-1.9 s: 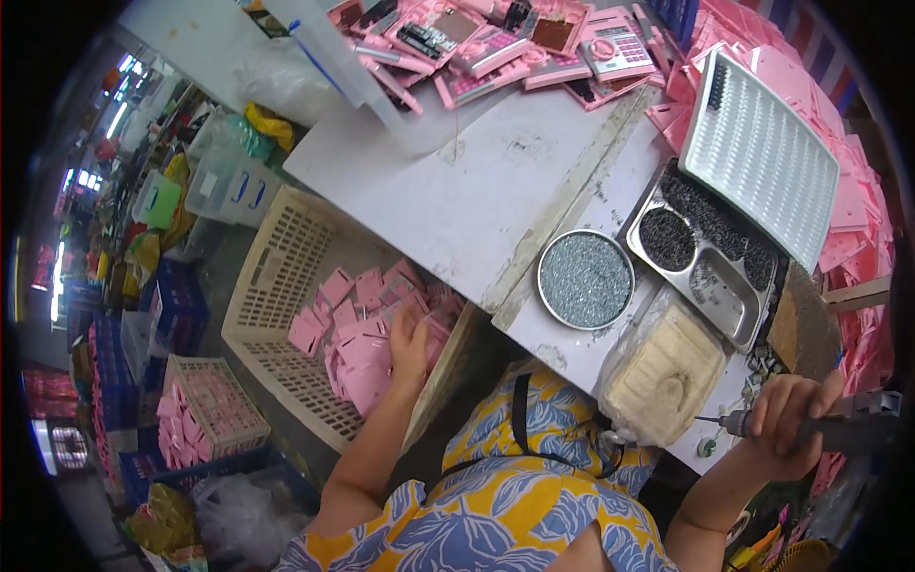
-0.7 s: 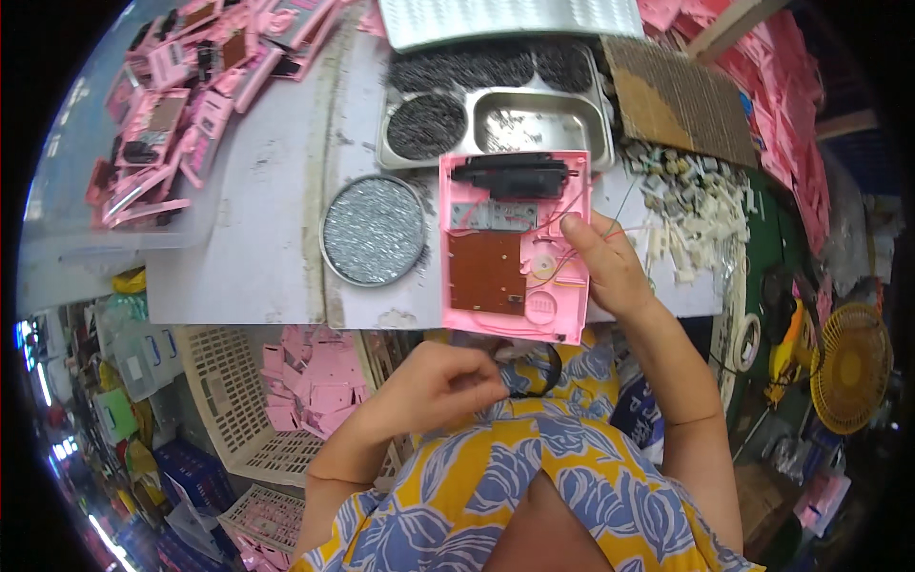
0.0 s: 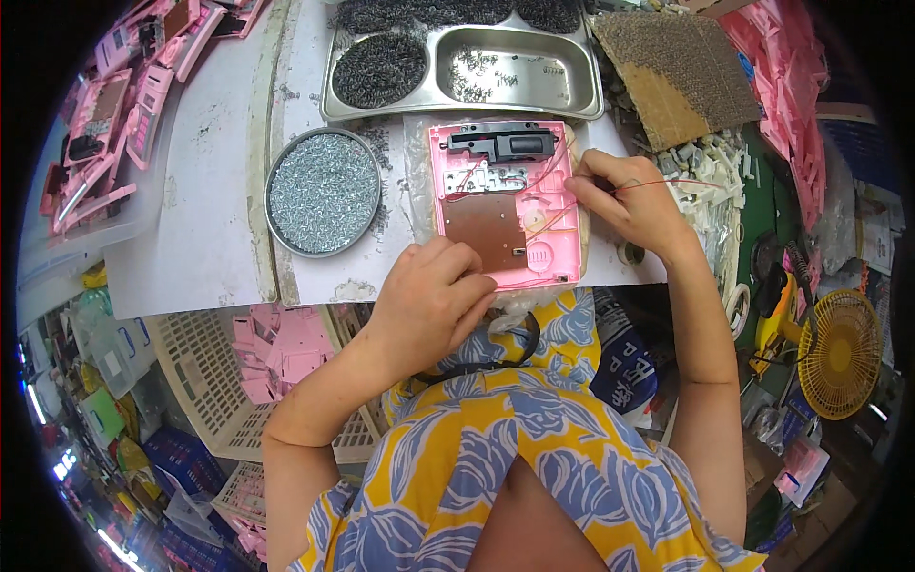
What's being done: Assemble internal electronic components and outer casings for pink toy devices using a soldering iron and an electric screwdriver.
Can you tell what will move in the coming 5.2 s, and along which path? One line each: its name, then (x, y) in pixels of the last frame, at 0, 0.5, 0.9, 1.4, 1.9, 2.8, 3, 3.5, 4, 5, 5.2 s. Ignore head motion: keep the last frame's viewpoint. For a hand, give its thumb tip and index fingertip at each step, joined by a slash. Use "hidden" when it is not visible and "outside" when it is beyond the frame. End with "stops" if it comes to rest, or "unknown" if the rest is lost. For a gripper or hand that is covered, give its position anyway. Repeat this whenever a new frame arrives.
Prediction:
pink toy casing with circuit board: (505, 204) (508, 200) (503, 207) (503, 212) (503, 202) (501, 206) (505, 206) (511, 208) (504, 205) (529, 194) (529, 194)
small round black speaker: hidden hidden hidden hidden hidden hidden hidden (560, 253) (537, 254) stops
left hand: (485, 302)/(485, 292) (523, 261)/(529, 248) (522, 336)/(544, 320) (443, 280)/(432, 283) (462, 313)/(459, 292) (470, 307)/(470, 289) (468, 301)/(469, 281) (462, 303)/(462, 287) (455, 303)/(459, 284) (540, 73)/(538, 62) (550, 67)/(544, 54)
right hand: (569, 188)/(591, 187) (614, 348)/(651, 342) (583, 420)/(584, 387) (524, 318)/(517, 275) (474, 304)/(481, 291) outside outside (578, 252)/(574, 233) (542, 271)/(552, 257) (654, 222)/(666, 206) (663, 224)/(674, 200)

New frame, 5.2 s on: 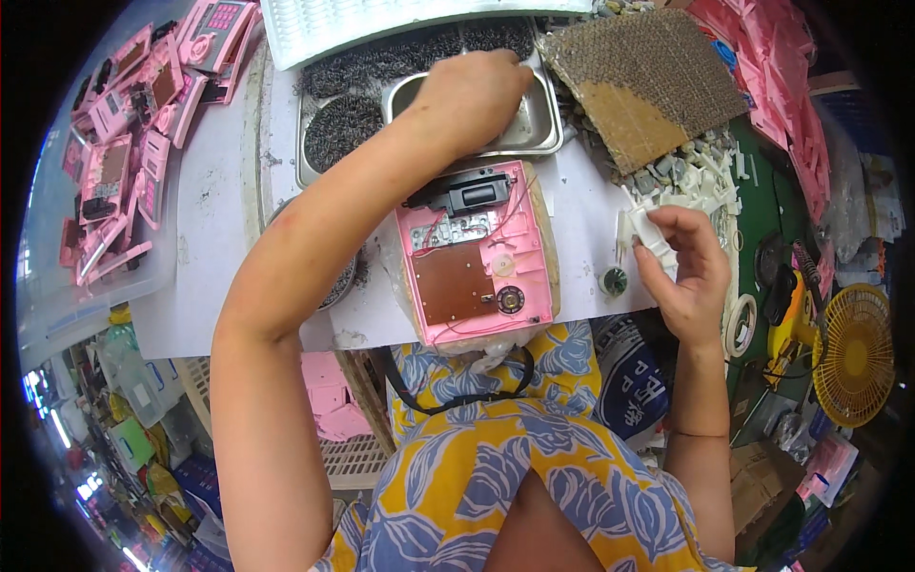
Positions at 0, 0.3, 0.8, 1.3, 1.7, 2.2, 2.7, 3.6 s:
white plastic latch: (653, 240) (582, 298) (590, 293) (544, 259) (523, 261) stops
white ribbed plastic tray: (407, 19) (407, 19) (407, 19) (407, 19) (407, 19) (407, 19) outside outside
brown cardboard sheet: (642, 86) (642, 86) (642, 86) (642, 86) (642, 86) (642, 86) (655, 75) (655, 47)
left hand: (517, 98)/(510, 86) (504, 286)/(522, 274) (497, 284)/(494, 273) (494, 308)/(499, 297) (500, 313)/(504, 295) (492, 318)/(508, 277) (394, 21)/(414, 36) outside
right hand: (643, 252)/(653, 225) (582, 325)/(584, 282) (597, 306)/(595, 266) (566, 270)/(568, 247) (544, 272)/(540, 245) (585, 231)/(586, 206) (686, 162)/(668, 158) (626, 106)/(603, 108)

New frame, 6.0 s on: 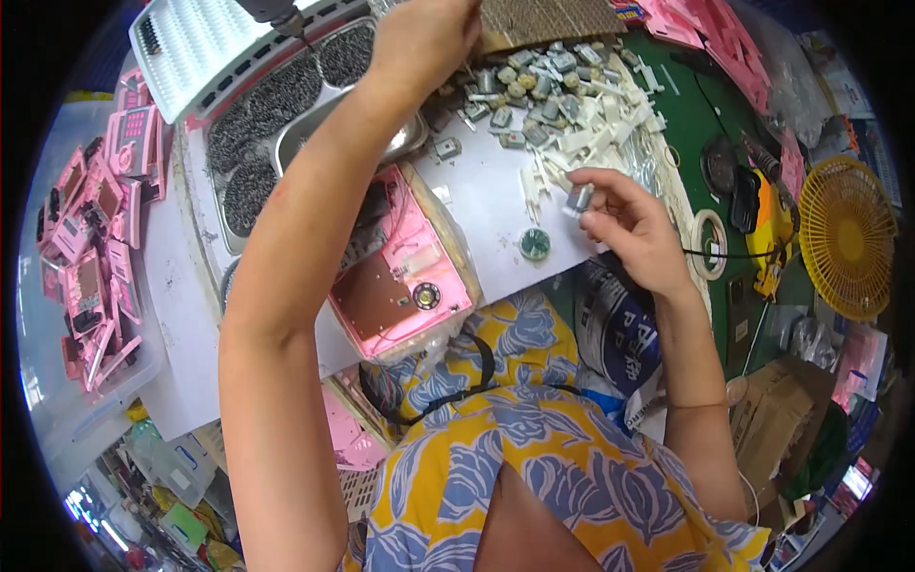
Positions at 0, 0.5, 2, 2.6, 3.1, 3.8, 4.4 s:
brown cardboard sheet: (543, 19) (489, 31) stops
small silver motor: (578, 200) (540, 244) (434, 322) (470, 245) (411, 222) (389, 235) (388, 237)
left hand: (478, 17)/(466, 14) (416, 291)/(421, 277) (441, 334)/(424, 319) (413, 228)/(402, 221) (366, 258)/(356, 254) (375, 265)/(367, 240) (384, 259)/(374, 245)
right hand: (584, 222)/(569, 182) (555, 252)/(534, 223) (466, 332)/(446, 315) (495, 253)/(476, 222) (436, 221)/(426, 201) (409, 243)/(403, 232) (413, 237)/(411, 228)

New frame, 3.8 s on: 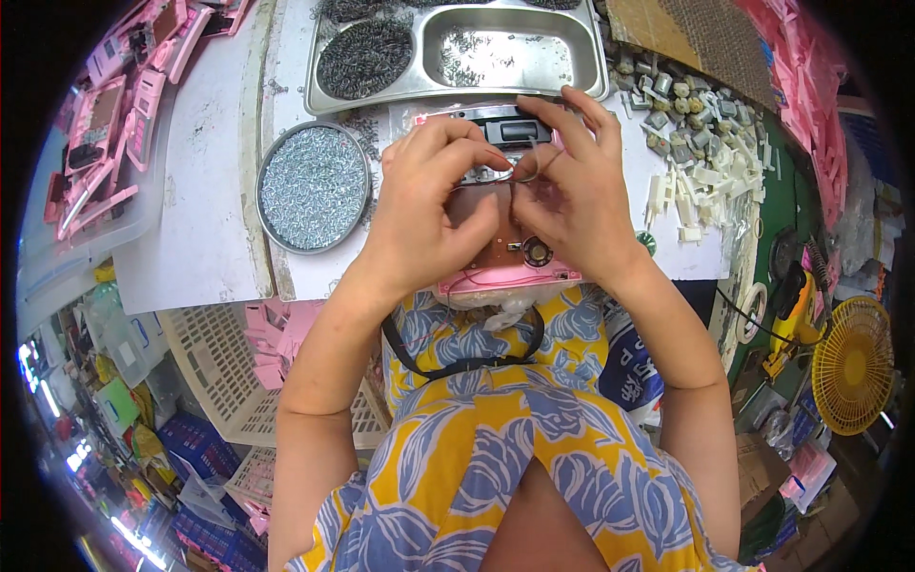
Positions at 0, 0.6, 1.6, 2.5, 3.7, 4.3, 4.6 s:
small silver motor: (526, 170) (525, 172) (558, 165) stops
left hand: (491, 194)/(497, 165) (493, 192)/(496, 172) (502, 196)/(502, 189) (537, 197)/(537, 191) (538, 183)/(536, 170) stops
right hand: (528, 188)/(533, 174) (537, 184)/(544, 174) (605, 224)/(617, 209) (807, 380)/(824, 342) (635, 260)/(651, 239) (630, 268)/(646, 253) (644, 262)/(662, 244)

